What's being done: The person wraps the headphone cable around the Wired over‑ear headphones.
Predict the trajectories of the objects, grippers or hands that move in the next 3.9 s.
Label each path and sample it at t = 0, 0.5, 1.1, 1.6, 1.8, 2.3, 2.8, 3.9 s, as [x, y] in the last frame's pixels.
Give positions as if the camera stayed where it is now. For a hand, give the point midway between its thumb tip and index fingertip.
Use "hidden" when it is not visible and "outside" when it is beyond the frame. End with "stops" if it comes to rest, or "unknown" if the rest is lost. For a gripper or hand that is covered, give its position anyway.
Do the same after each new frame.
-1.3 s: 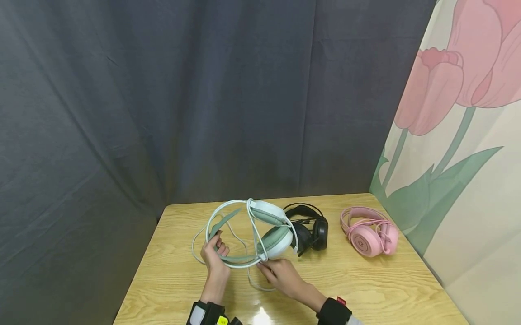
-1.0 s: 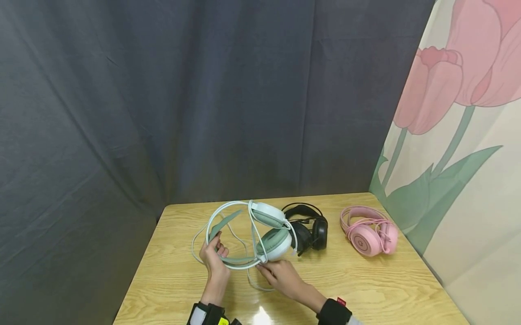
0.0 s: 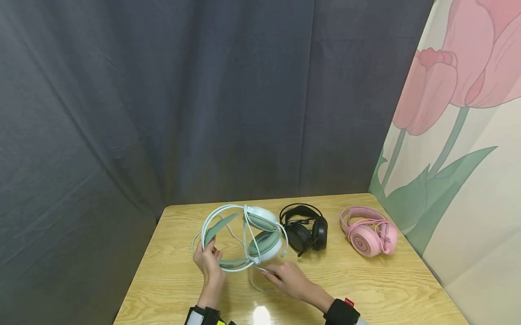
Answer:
mint green wired over-ear headphones: [247, 237] [240, 240] [244, 243] [255, 251] [258, 256] [263, 263] [266, 271] [261, 270]
left hand: [221, 238] [215, 243] [221, 241] [234, 243] [239, 245] [243, 249] [250, 253] [236, 254]
right hand: [271, 277] [286, 272] [290, 261] [286, 261] [281, 263] [281, 250] [288, 250] [299, 237]

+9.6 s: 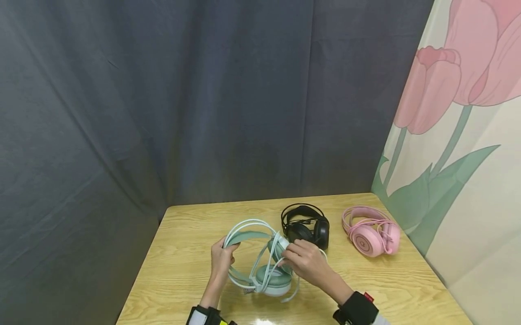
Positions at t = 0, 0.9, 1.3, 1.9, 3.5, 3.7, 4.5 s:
mint green wired over-ear headphones: [261, 258] [264, 270] [264, 275] [263, 273] [268, 240] [269, 239] [250, 234]
left hand: [245, 244] [250, 250] [248, 255] [240, 256] [235, 230] [235, 230] [224, 234]
right hand: [286, 260] [292, 250] [293, 256] [300, 243] unknown

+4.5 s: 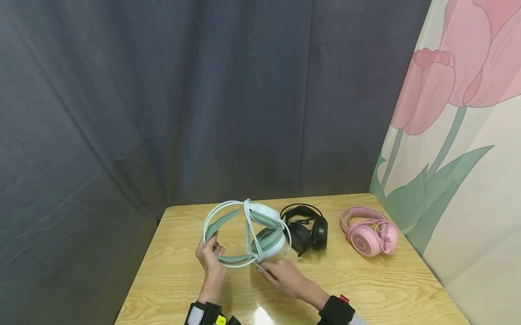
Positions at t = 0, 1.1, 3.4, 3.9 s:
mint green wired over-ear headphones: [248, 234] [244, 244] [257, 253] [241, 249]
left hand: [223, 234] [226, 241] [245, 273] [234, 256]
right hand: [266, 273] [288, 264] [281, 241] [264, 242]

